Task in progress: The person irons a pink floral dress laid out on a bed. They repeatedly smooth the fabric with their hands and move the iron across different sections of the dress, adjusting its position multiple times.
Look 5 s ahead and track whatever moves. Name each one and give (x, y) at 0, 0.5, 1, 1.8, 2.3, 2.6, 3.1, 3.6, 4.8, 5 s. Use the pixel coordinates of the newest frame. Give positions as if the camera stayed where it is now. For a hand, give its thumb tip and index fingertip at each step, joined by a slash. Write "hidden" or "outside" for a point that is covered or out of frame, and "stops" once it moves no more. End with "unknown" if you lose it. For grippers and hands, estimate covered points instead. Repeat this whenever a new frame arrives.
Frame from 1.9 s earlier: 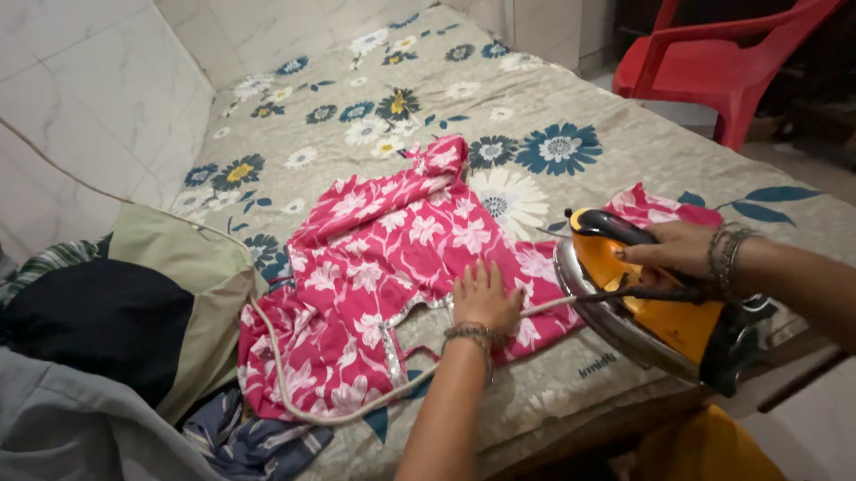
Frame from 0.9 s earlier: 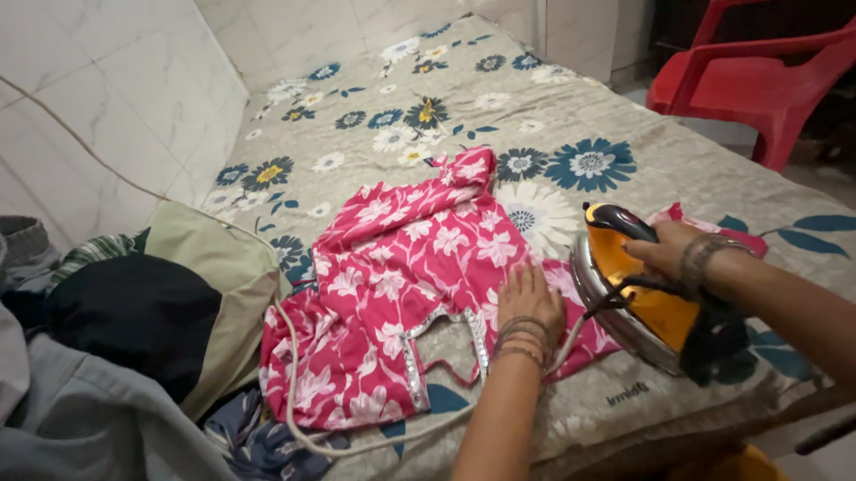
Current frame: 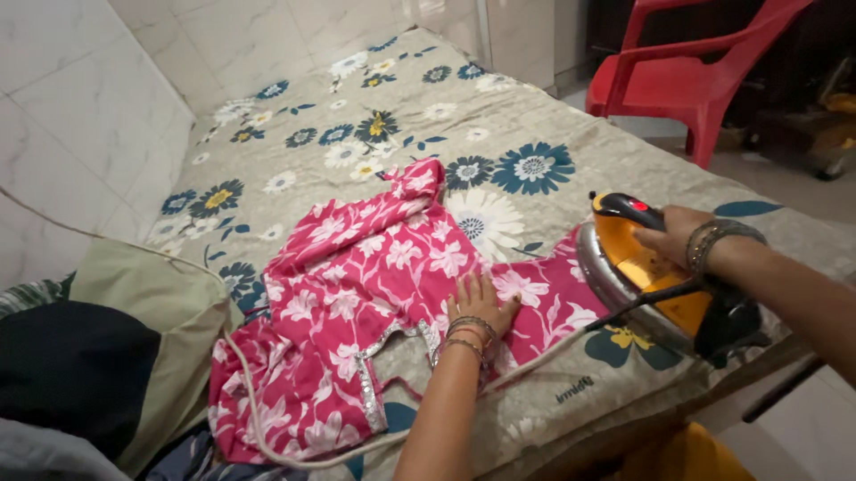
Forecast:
orange and black electric iron: (662, 278) (683, 252) (709, 295) (658, 294) (601, 258) (621, 287) (560, 263) (616, 306) (627, 254) (630, 242)
left hand: (520, 296)/(483, 270) (518, 295)/(480, 268) (531, 261)/(513, 240) (558, 220)/(554, 200) (547, 303)/(506, 274) (510, 308)/(470, 279) (526, 346)/(464, 288) (523, 363)/(463, 291) (491, 296)/(454, 276) (490, 294)/(454, 275)
right hand: (636, 234)/(662, 244) (658, 208)/(684, 220) (681, 246)/(697, 253) (632, 256)/(649, 260) (580, 227)/(600, 239) (598, 252)/(618, 256) (537, 232)/(555, 239) (587, 270)/(603, 272) (606, 215)/(626, 226) (612, 206)/(631, 221)

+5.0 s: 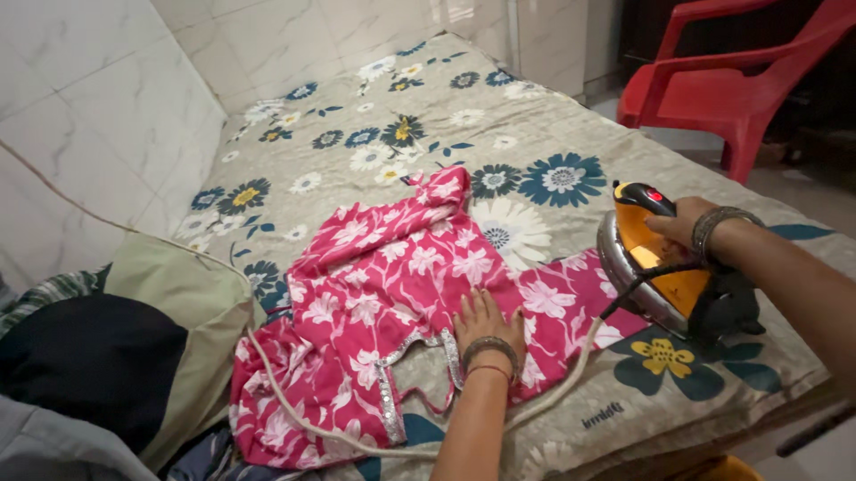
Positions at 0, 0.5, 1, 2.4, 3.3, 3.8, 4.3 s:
orange and black electric iron: (669, 263) (704, 266) (717, 280) (603, 290) (530, 308) (508, 322) (495, 326)
left hand: (518, 311)/(480, 289) (522, 312)/(483, 290) (521, 312)/(482, 290) (541, 338)/(513, 313) (421, 365)/(400, 335) (403, 366)/(409, 338) (389, 361)/(387, 339)
right hand: (650, 224)/(670, 241) (689, 224)/(711, 243) (696, 235)/(717, 259) (575, 252)/(591, 261) (502, 276)/(522, 281) (475, 288)/(499, 302) (460, 285)/(484, 306)

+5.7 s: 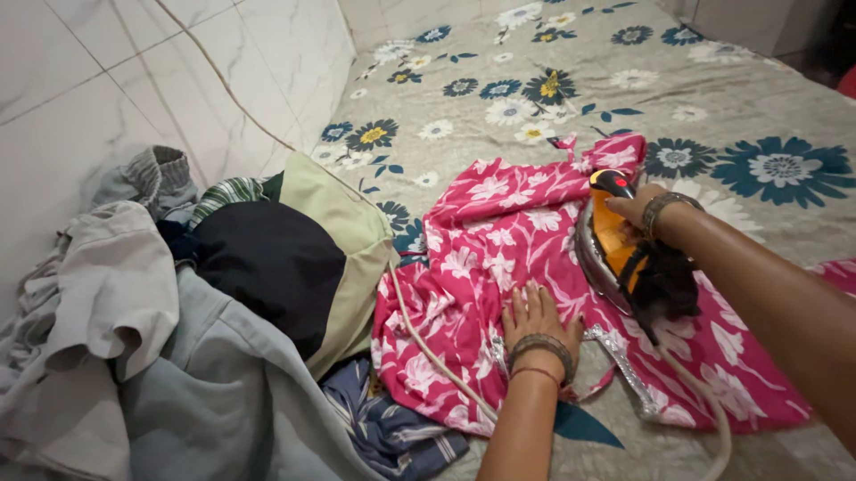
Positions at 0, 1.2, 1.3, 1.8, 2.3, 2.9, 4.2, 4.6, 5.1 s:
orange and black electric iron: (629, 247) (633, 220) (649, 236) (690, 263) (653, 229) (664, 296) (576, 258) (579, 256) (585, 275)
left hand: (579, 319)/(539, 286) (578, 313)/(537, 278) (576, 314)/(536, 279) (577, 315)/(537, 280) (573, 308)/(534, 274) (574, 307)/(534, 280) (564, 280)/(508, 262) (545, 271)/(497, 254) (481, 277)/(442, 266)
right hand: (610, 203)/(626, 223) (615, 180)/(629, 193) (624, 192)/(641, 209) (667, 219)/(691, 244) (633, 186)/(648, 207) (632, 249)/(657, 266) (551, 217)/(572, 237) (551, 222)/(570, 236) (558, 234)/(582, 254)

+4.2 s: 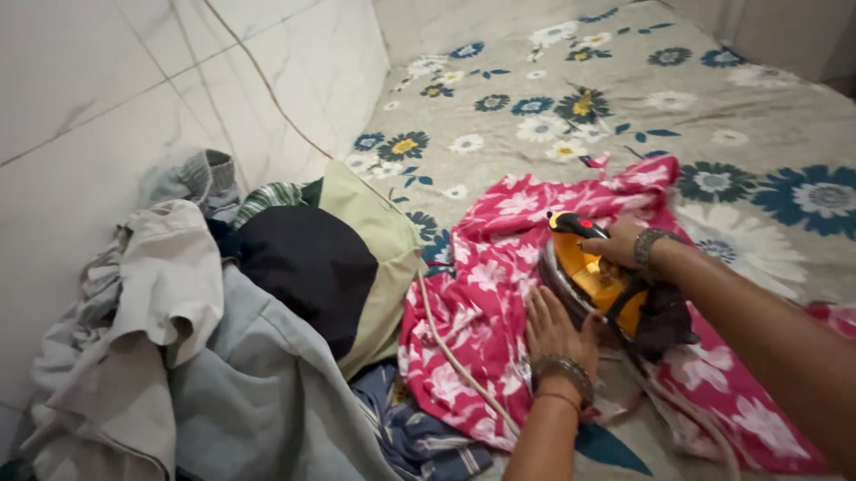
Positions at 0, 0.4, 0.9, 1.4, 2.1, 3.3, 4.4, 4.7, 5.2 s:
orange and black electric iron: (609, 287) (611, 285) (618, 305) (593, 287) (573, 293) (532, 299) (529, 288) (609, 286) (705, 292)
left hand: (597, 310)/(539, 287) (580, 301)/(529, 279) (510, 301)/(470, 287) (463, 285)/(455, 275) (436, 277)/(440, 278) (498, 340)/(468, 311) (494, 355)/(454, 330) (507, 342)/(464, 322) (615, 299)/(558, 270)
right hand: (584, 245)/(605, 266) (583, 249)/(603, 265) (591, 261)/(615, 283) (566, 246)/(583, 264) (545, 260)/(567, 278) (504, 264)/(526, 279) (503, 255)/(524, 267) (584, 249)/(608, 256) (673, 244)/(699, 265)

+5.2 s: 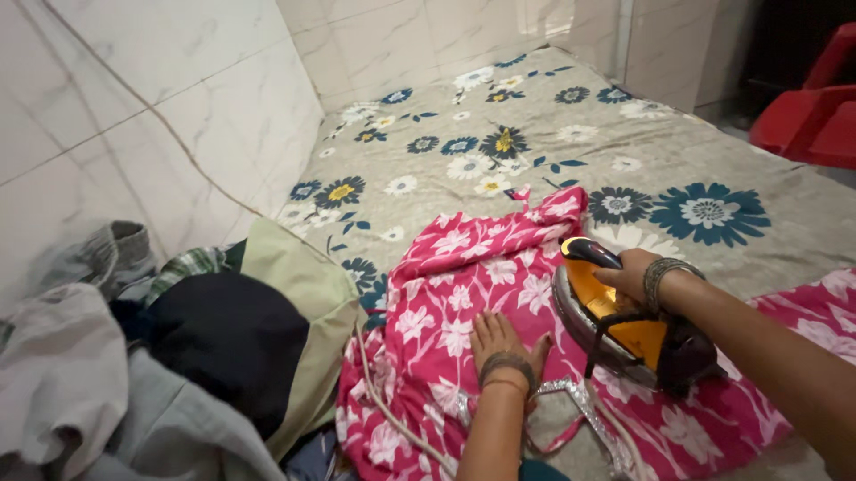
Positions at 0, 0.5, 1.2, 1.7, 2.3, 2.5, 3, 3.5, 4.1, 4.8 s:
orange and black electric iron: (629, 318) (660, 335) (583, 314) (645, 349) (600, 283) (627, 284) (678, 257) (668, 254) (679, 247) (679, 247)
left hand: (549, 335)/(494, 311) (549, 338)/(495, 312) (518, 322)/(470, 321) (518, 324)/(467, 320) (516, 328)/(469, 315) (515, 326)/(468, 312) (525, 325)/(472, 313) (535, 328)/(479, 311) (557, 341)/(510, 305) (480, 275)/(441, 253)
right hand: (595, 275)/(620, 292) (627, 294)/(649, 306) (550, 282)/(571, 297) (605, 308)/(634, 319) (571, 241)/(597, 257) (602, 243)/(626, 269) (657, 216)/(681, 236) (653, 205)/(680, 208) (673, 433)/(649, 395) (521, 277)/(549, 233)

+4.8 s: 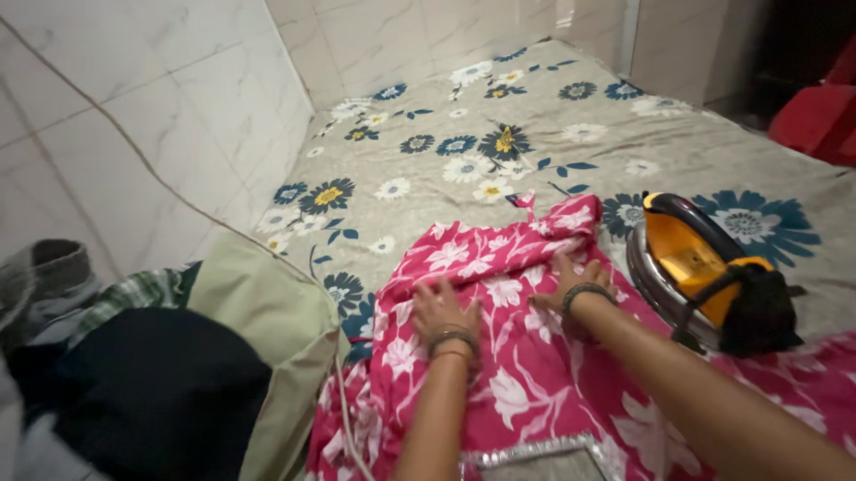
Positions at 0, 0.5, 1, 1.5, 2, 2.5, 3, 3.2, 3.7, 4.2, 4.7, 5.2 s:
pink floral dress: (506, 327) (514, 324) (568, 310) (569, 313) (577, 339) (579, 343) (573, 338) (579, 345) (576, 351) (578, 341) (582, 347) (573, 329)
left hand: (481, 302)/(434, 274) (472, 273)/(433, 262) (549, 285)/(527, 254) (539, 404)/(510, 355) (463, 451)/(428, 419) outside/(391, 435) (409, 404)/(384, 382) (282, 432)/(260, 429) outside/(507, 471) outside/(548, 458) outside/(527, 457) (488, 362)/(486, 347)
right hand: (530, 304)/(564, 251) (573, 246)/(578, 229) (582, 274)/(591, 235) (540, 366)/(540, 325) outside/(480, 442) outside outside/(573, 480) outside/(574, 478) outside outside outside/(597, 471) (603, 367)/(597, 358)

